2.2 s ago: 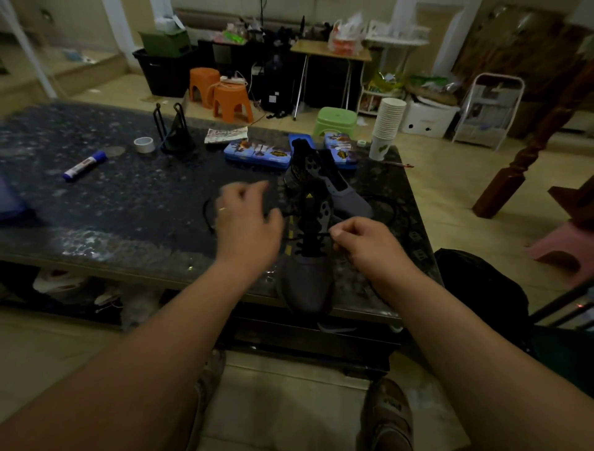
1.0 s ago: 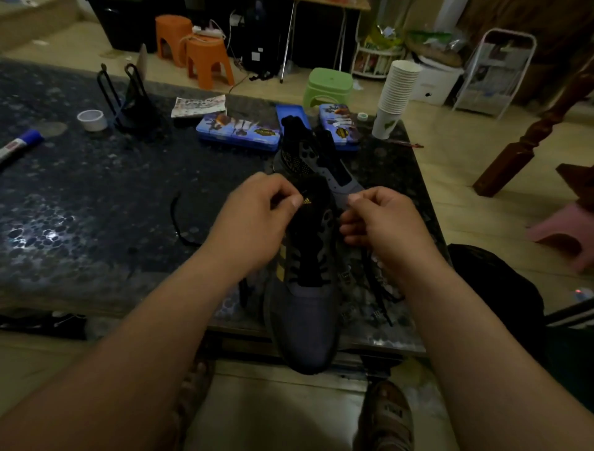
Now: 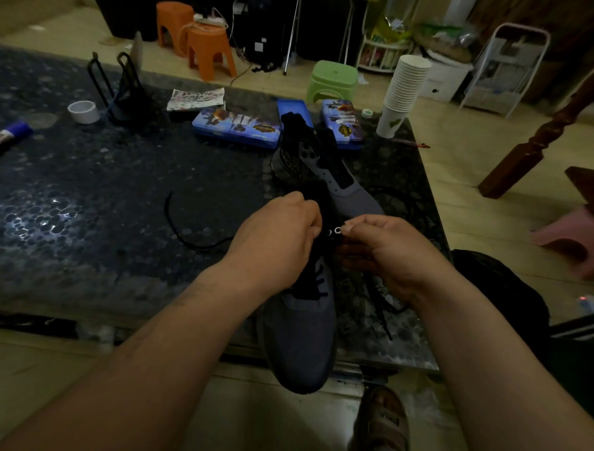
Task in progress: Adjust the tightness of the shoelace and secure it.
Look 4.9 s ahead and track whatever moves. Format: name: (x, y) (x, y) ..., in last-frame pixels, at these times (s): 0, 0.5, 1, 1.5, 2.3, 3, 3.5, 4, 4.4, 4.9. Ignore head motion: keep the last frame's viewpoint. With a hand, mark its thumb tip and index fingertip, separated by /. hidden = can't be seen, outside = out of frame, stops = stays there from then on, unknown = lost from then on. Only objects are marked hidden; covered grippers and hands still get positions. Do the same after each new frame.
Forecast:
black shoelace: (320, 244) (320, 247) (313, 252) (312, 259) (307, 260) (308, 260) (307, 259) (277, 252) (311, 259) (306, 259)
left hand: (319, 224)/(318, 229) (321, 222)/(322, 229) (313, 221)/(320, 216) (306, 224)/(321, 215) (279, 202)/(288, 187) (307, 240)/(285, 212) (296, 228)/(274, 240) (382, 282)/(367, 255) (309, 242)/(301, 266) (300, 233)/(300, 250)
right hand: (341, 230)/(337, 233) (342, 225)/(334, 232) (347, 229)/(341, 239) (335, 237)/(344, 250) (352, 246)/(361, 262) (330, 241)/(339, 253) (368, 240)/(376, 253) (362, 259)/(356, 251) (381, 252)/(372, 248) (321, 243)/(315, 242)

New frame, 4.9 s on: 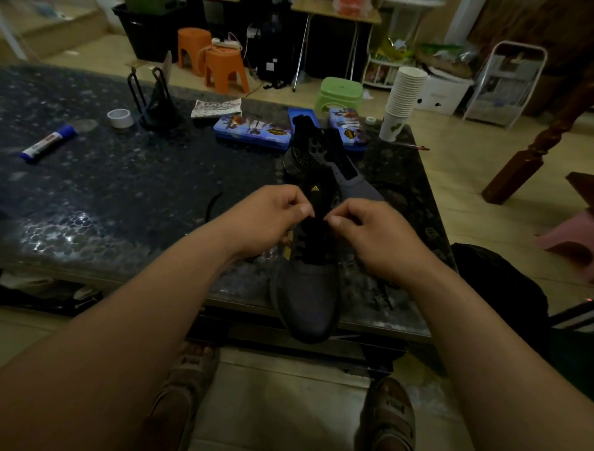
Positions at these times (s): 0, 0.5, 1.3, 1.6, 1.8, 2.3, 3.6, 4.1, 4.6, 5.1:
black shoelace: (316, 228) (314, 213) (315, 216) (306, 210) (303, 211) (301, 212) (300, 211) (294, 208) (303, 230) (271, 214)
left hand: (310, 206)/(310, 220) (308, 183)/(305, 185) (308, 198)/(292, 207) (291, 202)/(295, 207) (289, 202)/(293, 207) (291, 202)/(293, 208) (272, 193)/(263, 208) (246, 196)/(234, 191) (290, 214)/(290, 218) (274, 188)/(294, 192)
right hand: (328, 214)/(323, 215) (326, 194)/(318, 192) (321, 186)/(318, 190) (315, 191)/(312, 194) (309, 192)/(307, 194) (306, 191)/(305, 195) (341, 179)/(336, 171) (337, 191)/(328, 187) (311, 202)/(309, 199) (264, 229)/(272, 214)

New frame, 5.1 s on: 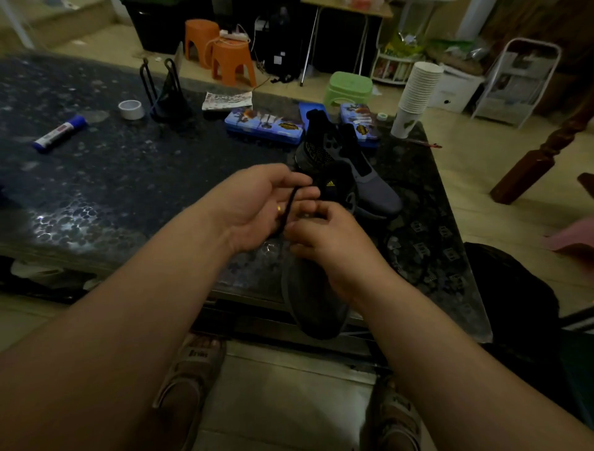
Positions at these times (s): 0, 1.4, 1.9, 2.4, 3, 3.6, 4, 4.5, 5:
gray sneaker with yellow logo: (314, 270) (314, 270) (314, 270) (314, 270) (314, 270) (314, 270) (329, 243) stops
black shoelace: (289, 209) (329, 225) (330, 225) (326, 222) (330, 216) (334, 218) stops
left hand: (293, 183)/(312, 187) (318, 197)/(311, 212) (321, 199)/(329, 205) (310, 193)/(323, 192) (323, 172)/(324, 179) (332, 174)/(331, 181) (338, 182)/(336, 190) (345, 187)/(344, 194) (348, 190)/(347, 196)
right hand: (283, 224)/(290, 209) (367, 206)/(360, 208) (345, 209)/(336, 204) (339, 196)/(338, 204) (376, 171)/(365, 178) (347, 178)/(348, 200) (353, 195)/(349, 199) stops

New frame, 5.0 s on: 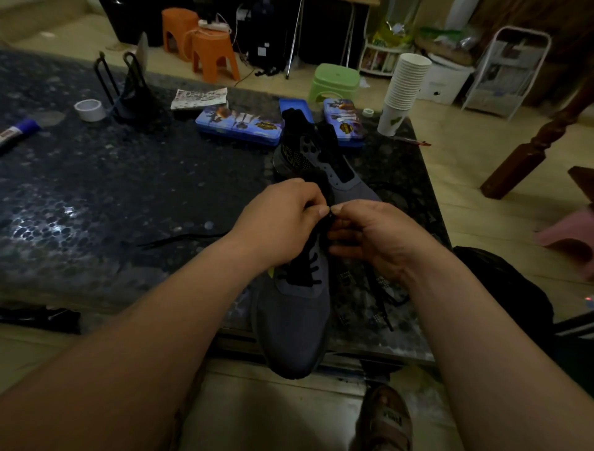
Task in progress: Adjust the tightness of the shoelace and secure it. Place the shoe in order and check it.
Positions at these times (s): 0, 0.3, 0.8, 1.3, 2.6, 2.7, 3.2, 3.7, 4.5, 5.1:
gray sneaker with yellow logo: (301, 270) (302, 269) (300, 269) (299, 268) (301, 265) (298, 263) (234, 181) (233, 169) (232, 164) (232, 164)
gray sneaker with yellow logo: (329, 166) (329, 166) (329, 166) (329, 166) (329, 166) (329, 166) (329, 166) (329, 166) (321, 167) (309, 236)
black shoelace: (314, 237) (313, 242) (308, 243) (323, 219) (229, 157) stops
left hand: (325, 204)/(323, 212) (324, 201)/(324, 210) (305, 197)/(315, 195) (283, 218)/(280, 218) (297, 266)/(271, 267) (296, 264)/(269, 268) (233, 200)/(218, 168) (232, 193)/(217, 159) (337, 203)/(321, 191) (303, 284)/(290, 244)
right hand: (331, 207)/(326, 212) (332, 216)/(331, 222) (401, 183)/(402, 191) (381, 206)/(379, 217) (297, 287)/(306, 275) (292, 287)/(302, 271) (234, 192)/(244, 187) (237, 187)/(247, 173) (343, 174)/(353, 184) (328, 280)/(327, 253)

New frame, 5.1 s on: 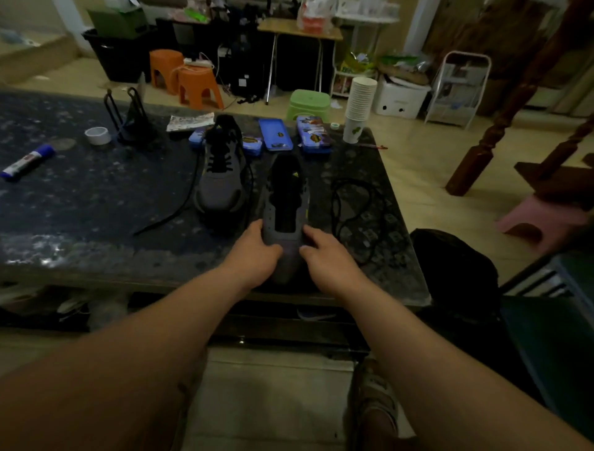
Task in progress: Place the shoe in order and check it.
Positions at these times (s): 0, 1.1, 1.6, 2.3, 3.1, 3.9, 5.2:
black shoelace: (355, 216) (362, 209) (358, 201) (353, 195) (301, 220) (240, 228) (280, 213)
left hand: (283, 248)/(272, 223) (321, 238)/(329, 239) (323, 239)/(328, 228) (332, 211)/(345, 219) (283, 197)/(297, 200) (228, 166)/(232, 172) (259, 222)/(256, 235)
right hand: (301, 243)/(301, 227) (357, 254)/(365, 271) (338, 254)/(348, 260) (341, 201)/(326, 203) (314, 204)/(307, 207) (254, 243)/(254, 250) (288, 223)/(276, 222)

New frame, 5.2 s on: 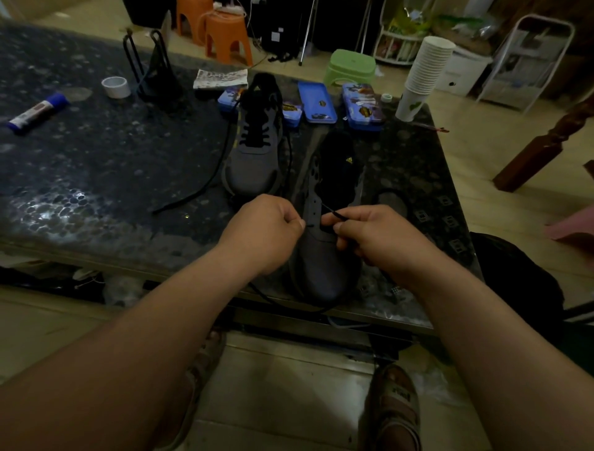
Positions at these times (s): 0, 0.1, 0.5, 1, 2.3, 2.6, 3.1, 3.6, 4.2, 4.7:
gray sneaker with yellow logo: (329, 216) (329, 216) (329, 215) (328, 216) (337, 217) (333, 218) (338, 216) (340, 222) (349, 231) (349, 231)
black shoelace: (340, 218) (340, 217) (324, 222) (322, 220) (391, 205) (339, 204) (352, 197) (401, 210) (409, 232) (416, 234)
left hand: (302, 218)/(298, 234) (304, 216)/(298, 231) (313, 220)/(301, 232) (308, 221)/(299, 230) (318, 240)/(306, 241) (317, 228)/(307, 234) (336, 241)/(304, 228) (349, 255)/(312, 249) (367, 213)/(375, 165) (367, 186)/(371, 187)
right hand: (338, 223)/(322, 220) (338, 223)/(322, 220) (326, 226)/(313, 226) (324, 224)/(322, 238) (409, 174)/(401, 189) (345, 210)/(345, 192) (348, 196)/(349, 197) (431, 148)/(423, 155) (445, 171)/(426, 184) (454, 182)/(435, 195)

